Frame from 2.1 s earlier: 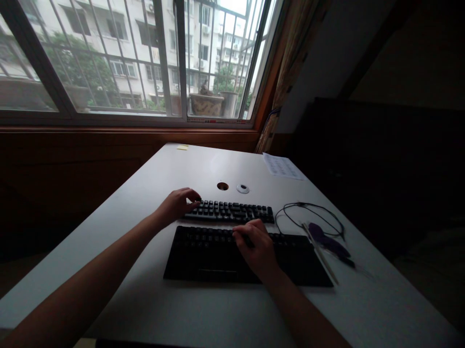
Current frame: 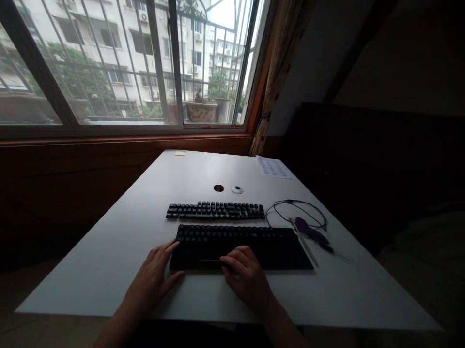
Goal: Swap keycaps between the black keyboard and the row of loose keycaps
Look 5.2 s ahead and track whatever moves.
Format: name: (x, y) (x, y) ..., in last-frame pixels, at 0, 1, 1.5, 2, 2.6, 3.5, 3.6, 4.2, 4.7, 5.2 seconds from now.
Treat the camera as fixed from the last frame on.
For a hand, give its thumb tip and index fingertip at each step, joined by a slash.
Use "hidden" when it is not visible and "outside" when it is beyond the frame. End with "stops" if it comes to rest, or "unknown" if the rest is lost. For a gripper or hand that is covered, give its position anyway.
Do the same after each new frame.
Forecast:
right hand: (227, 267)/(220, 261) (216, 244)/(209, 242) (216, 244)/(211, 242) (215, 243)/(212, 242) (216, 244)/(212, 244) (216, 243)/(212, 245) (216, 243)/(213, 244) (215, 246)/(211, 241) (221, 253)/(212, 241) (218, 266)/(210, 244)

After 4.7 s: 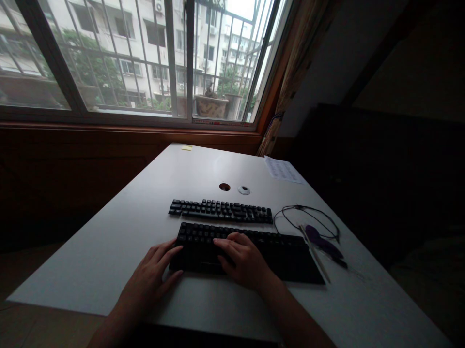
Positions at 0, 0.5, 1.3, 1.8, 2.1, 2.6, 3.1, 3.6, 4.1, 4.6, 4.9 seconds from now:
black keycap: hidden hidden hidden hidden hidden hidden (204, 201) (202, 197) (206, 201) (220, 242) (220, 242)
left hand: (177, 267)/(183, 248) (176, 267)/(183, 247) (177, 267)/(183, 248) (175, 257)/(181, 242) (189, 208)/(190, 208) (203, 199)/(202, 199) (205, 201)/(204, 200) (202, 199)/(202, 197) (206, 203)/(206, 202) (219, 248)/(221, 243) (218, 246)/(220, 242)
right hand: (223, 256)/(214, 242) (219, 269)/(212, 246) (219, 274)/(212, 250) (220, 273)/(213, 250) (220, 273)/(214, 248) (219, 274)/(213, 250) (220, 275)/(214, 249) (221, 275)/(215, 251) (239, 260)/(233, 253) (253, 250)/(248, 243) (252, 250)/(247, 242)

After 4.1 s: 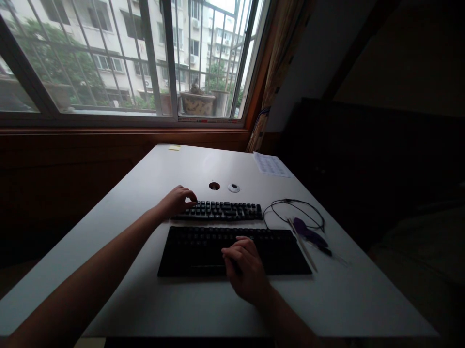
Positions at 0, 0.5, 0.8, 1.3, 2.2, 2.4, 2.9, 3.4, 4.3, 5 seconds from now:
purple cloth: (310, 233) (310, 233) (310, 233) (310, 233) (310, 233) (310, 233) (310, 233) (310, 233) (298, 223) (212, 245)
black keycap: (196, 202) (211, 243) (211, 243) (211, 243) (212, 240) (214, 242) (215, 245) (215, 246) (208, 238) (209, 240)
left hand: (196, 203)/(195, 203) (210, 249)/(212, 244) (209, 246)/(211, 242) (209, 247)/(210, 242) (209, 244)/(210, 238) (210, 246)/(212, 239) (212, 249)/(213, 242) (213, 249)/(214, 243) (207, 243)/(204, 235) (210, 246)/(209, 240)
right hand: (230, 259)/(223, 254) (243, 248)/(237, 242) (242, 248)/(236, 242) (240, 249)/(234, 243) (235, 250)/(228, 246) (231, 255)/(224, 244) (226, 261)/(217, 247) (227, 261)/(218, 248) (301, 228)/(298, 227) (217, 245)/(214, 242)

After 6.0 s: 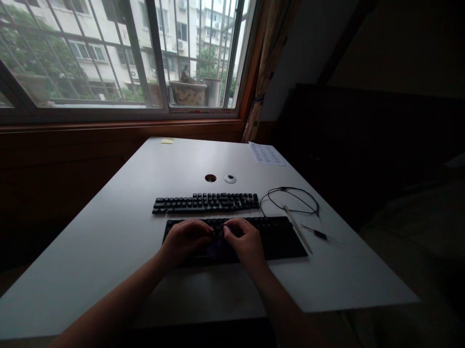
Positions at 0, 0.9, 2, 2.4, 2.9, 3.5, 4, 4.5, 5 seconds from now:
purple cloth: (217, 245) (216, 242) (226, 240) (225, 240) (224, 240) (301, 218) (301, 223) stops
black keycap: (214, 234) (213, 233) (209, 232) (206, 228) (205, 227) (207, 224) (208, 231) (208, 232) (200, 227)
left hand: (210, 240)/(208, 235) (209, 238)/(208, 233) (205, 234)/(203, 227) (203, 230)/(204, 226) (202, 229)/(203, 224) (204, 228)/(204, 223) (206, 235)/(201, 223) (205, 231)/(201, 225) (197, 229)/(199, 229)
right hand: (226, 228)/(225, 228) (223, 229)/(220, 230) (234, 225)/(233, 227) (231, 226)/(230, 228) (230, 228)/(230, 230) (308, 206)/(308, 201) (220, 238)/(217, 228) (211, 236)/(209, 231) (211, 238)/(210, 232)

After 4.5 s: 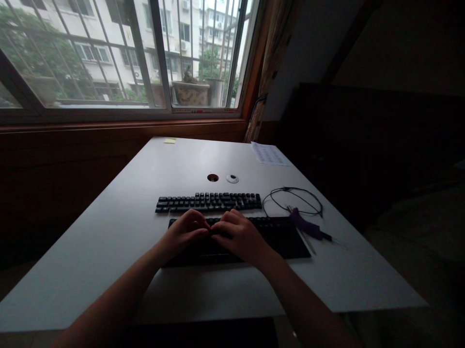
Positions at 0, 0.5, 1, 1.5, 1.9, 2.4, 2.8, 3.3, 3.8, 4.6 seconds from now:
left hand: (207, 231)/(203, 224) (199, 229)/(201, 229) (201, 237)/(208, 234) (200, 237)/(204, 225) (199, 236)/(202, 225) (201, 234)/(203, 227) (205, 235)/(213, 228) (202, 232)/(214, 226) (203, 234)/(216, 226) (192, 217)/(199, 215)
right hand: (213, 235)/(211, 230) (213, 237)/(212, 232) (214, 239)/(213, 229) (218, 244)/(211, 233) (216, 241)/(212, 232) (215, 231)/(214, 228) (217, 233)/(217, 229) (219, 232)/(219, 228) (220, 230)/(220, 226) (215, 236)/(213, 233)

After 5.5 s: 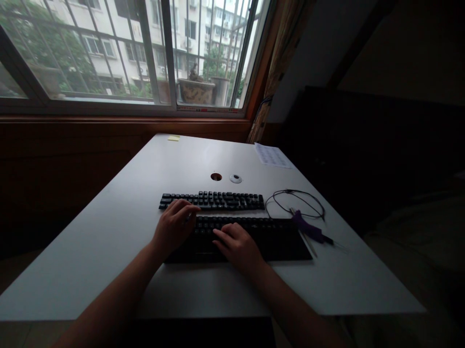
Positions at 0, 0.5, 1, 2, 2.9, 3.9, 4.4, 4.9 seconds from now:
black keycap: hidden hidden hidden (200, 193) (198, 193) (210, 229) (216, 241) (216, 240)
left hand: (193, 213)/(199, 211) (188, 212)/(194, 209) (188, 211)/(194, 209) (195, 190)/(195, 190) (197, 189)/(196, 188) (207, 231)/(208, 225) (212, 246)/(213, 238) (213, 244)/(214, 237)
right hand: (216, 241)/(212, 232) (215, 247)/(212, 233) (214, 265)/(213, 233) (217, 262)/(212, 237) (218, 262)/(213, 239) (228, 250)/(225, 236) (227, 256)/(222, 240) (227, 262)/(221, 247)

